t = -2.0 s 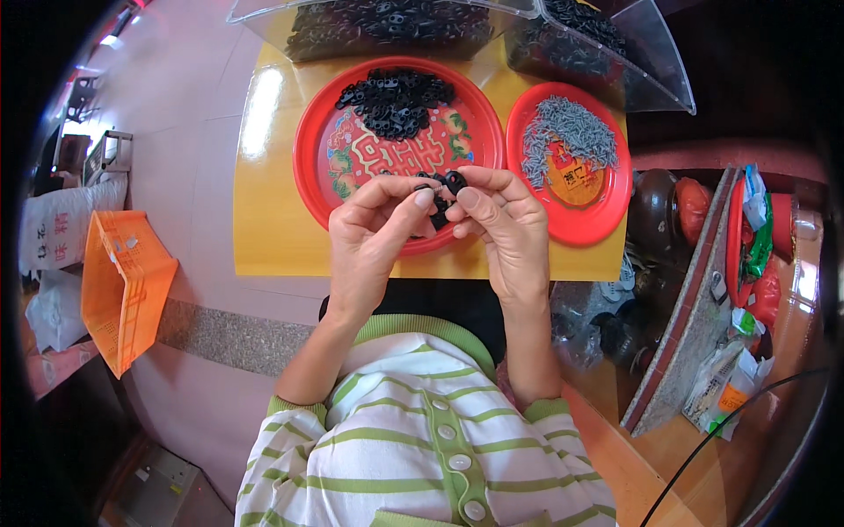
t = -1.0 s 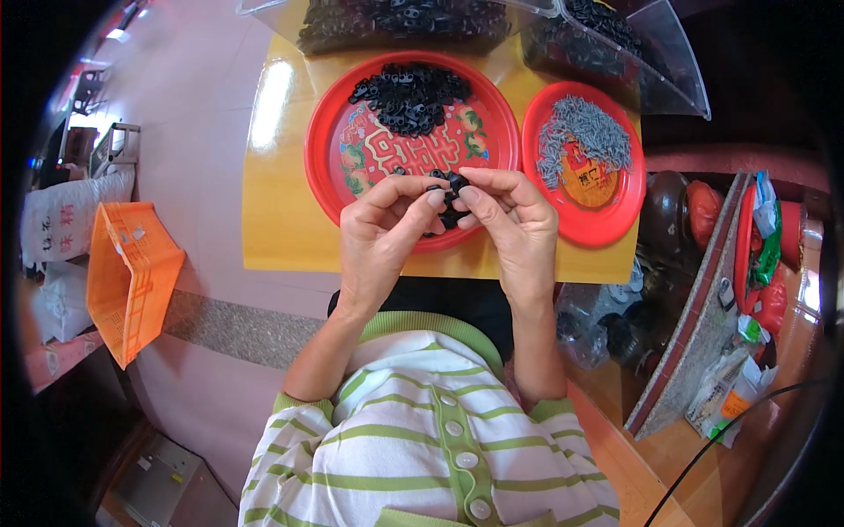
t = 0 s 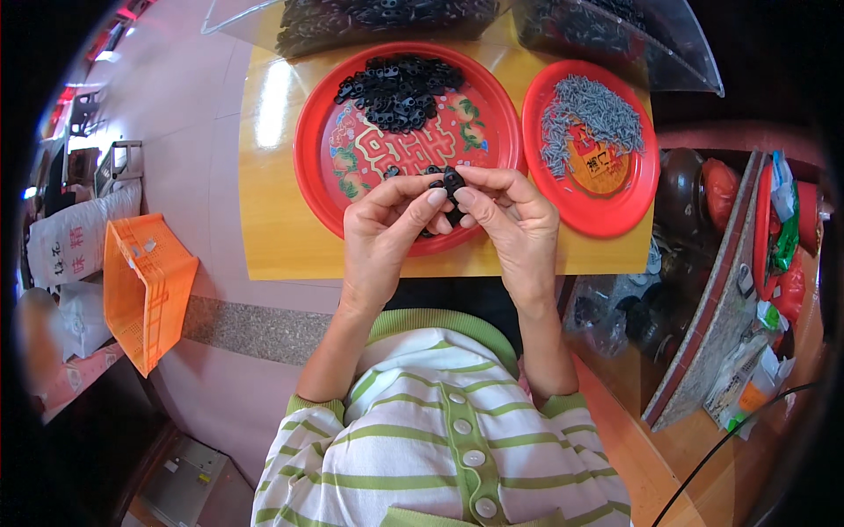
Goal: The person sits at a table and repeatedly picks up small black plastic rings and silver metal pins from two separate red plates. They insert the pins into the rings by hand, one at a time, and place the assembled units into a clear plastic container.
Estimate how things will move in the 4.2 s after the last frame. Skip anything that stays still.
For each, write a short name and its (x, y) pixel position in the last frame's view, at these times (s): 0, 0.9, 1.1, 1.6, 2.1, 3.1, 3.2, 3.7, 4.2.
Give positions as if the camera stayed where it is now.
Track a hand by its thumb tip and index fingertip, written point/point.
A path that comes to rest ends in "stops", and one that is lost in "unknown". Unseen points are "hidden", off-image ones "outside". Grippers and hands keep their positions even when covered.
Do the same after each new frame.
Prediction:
small black plastic ring: (437, 186) (449, 184) (450, 185) (478, 202) (487, 223) hidden hidden hidden hidden
black plastic oval piece: (454, 182) (455, 182) (454, 183) (481, 200) (490, 223) hidden hidden hidden hidden
left hand: (435, 195)/(441, 181) (438, 190)/(453, 187) (428, 183)/(445, 185) (467, 212)/(470, 180) (473, 232)/(477, 218) (394, 175)/(390, 166) (395, 167)/(393, 160) (417, 166)/(430, 168) (427, 173)/(442, 169)
right hand: (470, 194)/(464, 174) (468, 196)/(466, 173) (456, 205)/(461, 170) (481, 222)/(485, 192) (484, 238)/(488, 217) (581, 183)/(583, 178) (577, 202)/(580, 196) (579, 190)/(586, 190) (577, 192)/(579, 182)

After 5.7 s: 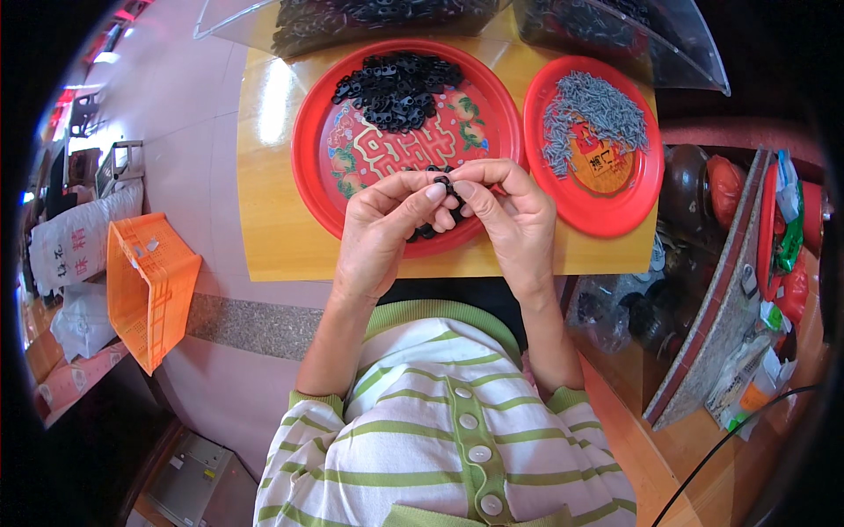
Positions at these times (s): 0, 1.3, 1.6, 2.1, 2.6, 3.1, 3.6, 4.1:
small black plastic ring: (442, 183) (435, 224) (426, 227) (427, 228) (419, 191) (439, 189) (448, 190) (455, 188)
black plastic oval piece: hidden hidden (437, 169) (425, 171) (457, 174) (465, 182) stops
silver metal pin: (450, 182) (447, 227) (443, 220) (438, 207) (431, 193) (451, 190) hidden hidden
left hand: (433, 188)/(445, 182) (435, 231)/(443, 223) (424, 234)/(432, 228) (424, 234)/(432, 228) (417, 199)/(425, 190) (439, 197)/(443, 190) (446, 199)/(449, 190) (447, 194)/(457, 182)
right hand: (466, 186)/(463, 177) (473, 192)/(470, 174) (446, 180)/(447, 163) (432, 178)/(433, 162) (470, 181)/(462, 164) (483, 193)/(474, 174) (487, 197)/(476, 177) (479, 201)/(474, 182)

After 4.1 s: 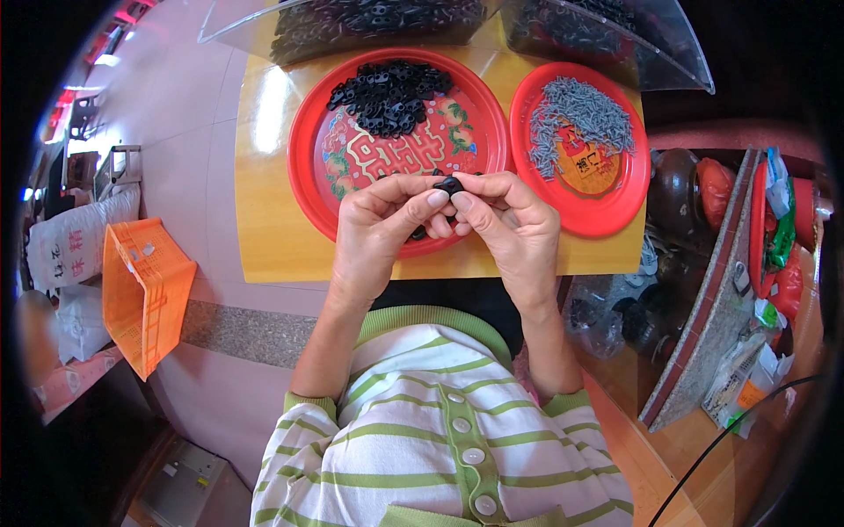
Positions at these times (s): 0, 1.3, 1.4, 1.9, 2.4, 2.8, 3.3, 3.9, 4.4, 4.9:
small black plastic ring: (443, 188) (475, 216) (475, 217) (654, 52) hidden hidden hidden hidden hidden hidden
black plastic oval piece: (451, 186) (477, 216) (478, 217) (656, 52) hidden hidden hidden hidden hidden hidden
silver metal pin: hidden hidden hidden hidden hidden hidden (561, 174) (535, 194) (506, 182) (488, 196)
left hand: (435, 194)/(445, 183) (463, 223)/(467, 205) (460, 220)/(466, 202) (376, 171)/(378, 159) (428, 184)/(433, 167) (423, 187)/(422, 172) (493, 189)/(499, 175) (524, 194)/(524, 191) (494, 179)/(494, 179) (471, 192)/(480, 198)
right hand: (466, 200)/(461, 182) (478, 233)/(478, 210) (478, 232)/(478, 211) (656, 64)/(658, 46) (587, 156)/(589, 149) (564, 174)/(570, 170) (573, 180)/(569, 177) (541, 201)/(555, 189) (564, 184)/(573, 170) (502, 205)/(505, 189)

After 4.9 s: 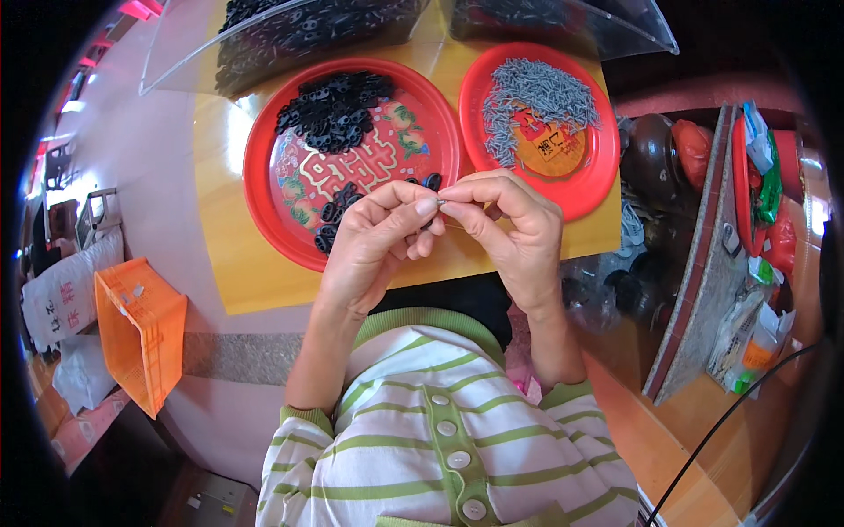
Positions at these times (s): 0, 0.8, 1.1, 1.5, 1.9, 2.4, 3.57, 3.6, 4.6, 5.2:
small black plastic ring: hidden (385, 214) (380, 218) (383, 220) (385, 222) (392, 216) (372, 242) (372, 243) (383, 211) (383, 212)
silver metal pin: (439, 200) (422, 215) (395, 221) (392, 220) (394, 222) (402, 217) (384, 243) (385, 243) (395, 210) (395, 211)
left hand: (422, 199)/(433, 203) (375, 225)/(387, 197) (371, 226)/(385, 207) (374, 225)/(386, 211) (373, 226)/(388, 215) (384, 220)/(395, 211) (368, 248)/(376, 238) (368, 248)/(377, 238) (381, 220)/(383, 211) (382, 220)/(384, 212)
right hand: (456, 208)/(455, 191) (440, 228)/(440, 214) (416, 224)/(412, 215) (409, 220)/(405, 211) (410, 224)/(407, 213) (415, 220)/(413, 208) (422, 197)/(417, 183) (422, 197)/(416, 185) (427, 212)/(413, 191) (424, 210)/(413, 187)

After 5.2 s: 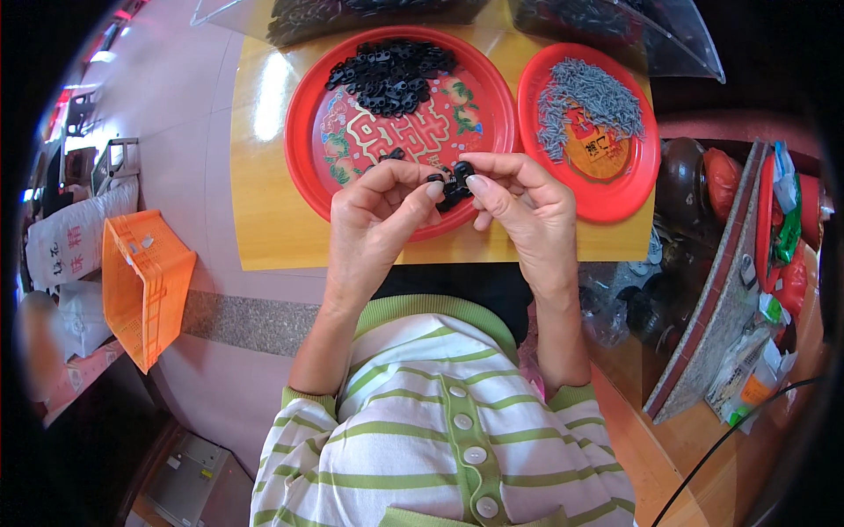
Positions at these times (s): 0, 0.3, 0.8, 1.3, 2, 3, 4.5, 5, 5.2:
small black plastic ring: (435, 179) (431, 178) (430, 178) (436, 176) (434, 178) (445, 167) (445, 156) (448, 161) (447, 165)
black plastic oval piece: (464, 171) (460, 171) (459, 169) (464, 171) (470, 164) (462, 163) (454, 154) (455, 159) (452, 165)
left hand: (434, 187)/(435, 180) (430, 186)/(432, 178) (429, 188)/(431, 178) (436, 186)/(438, 176) (433, 185)/(437, 179) (444, 178)/(448, 162) (435, 164)/(445, 154) (437, 168)/(447, 157) (430, 166)/(444, 161)
right hand: (479, 183)/(470, 159) (478, 180)/(468, 159) (474, 180)/(468, 158) (485, 176)/(468, 157) (480, 168)/(478, 146) (478, 170)/(476, 155) (475, 166)/(468, 150) (477, 166)/(469, 153) (464, 176)/(465, 157)

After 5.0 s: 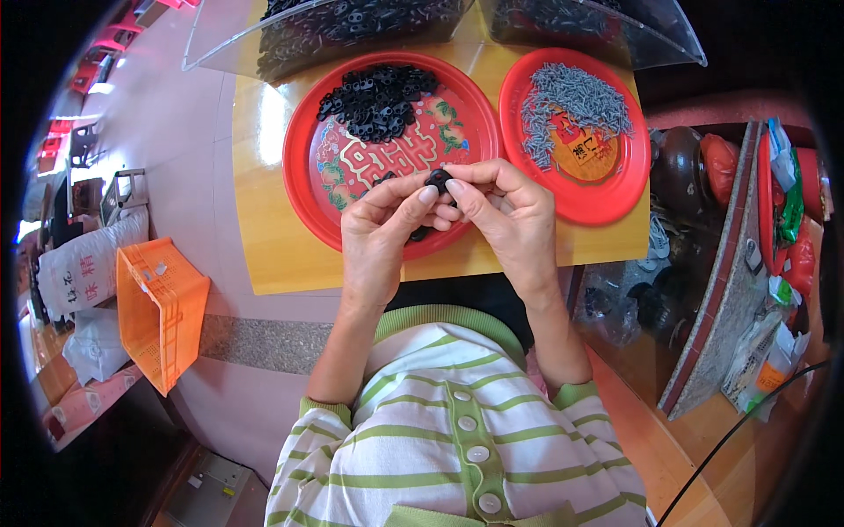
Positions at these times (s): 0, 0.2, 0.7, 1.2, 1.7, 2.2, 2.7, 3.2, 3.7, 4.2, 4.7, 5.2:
small black plastic ring: (434, 182) (433, 186) (442, 191) (457, 214) hidden hidden hidden hidden hidden hidden hidden hidden
black plastic oval piece: (440, 179) (438, 185) (446, 189) (460, 214) hidden hidden hidden hidden hidden hidden hidden hidden
small black plastic ring: hidden hidden hidden hidden hidden hidden (447, 175) (438, 186) (432, 190) (428, 190) (424, 192) (420, 199)
silver metal pin: hidden hidden hidden hidden hidden hidden hidden hidden (450, 184) (438, 188) (432, 191) (428, 199)
left hand: (424, 189)/(434, 178) (418, 188)/(431, 182) (424, 195)/(431, 173) (442, 218)/(449, 200) (371, 173)/(370, 157) (440, 198)/(454, 185) (442, 177)/(447, 173) (427, 188)/(433, 169) (422, 196)/(433, 182) (417, 195)/(431, 182) (417, 196)/(429, 189) (416, 207)/(426, 196)
right hand: (461, 184)/(453, 172) (450, 195)/(449, 177) (448, 211)/(453, 187) (461, 227)/(460, 213) (640, 9)/outside (573, 165)/(575, 156) (565, 172)/(570, 169) (574, 168)/(573, 153) (465, 187)/(462, 175) (450, 187)/(446, 178) (444, 196)/(439, 187) (443, 200)/(437, 190)

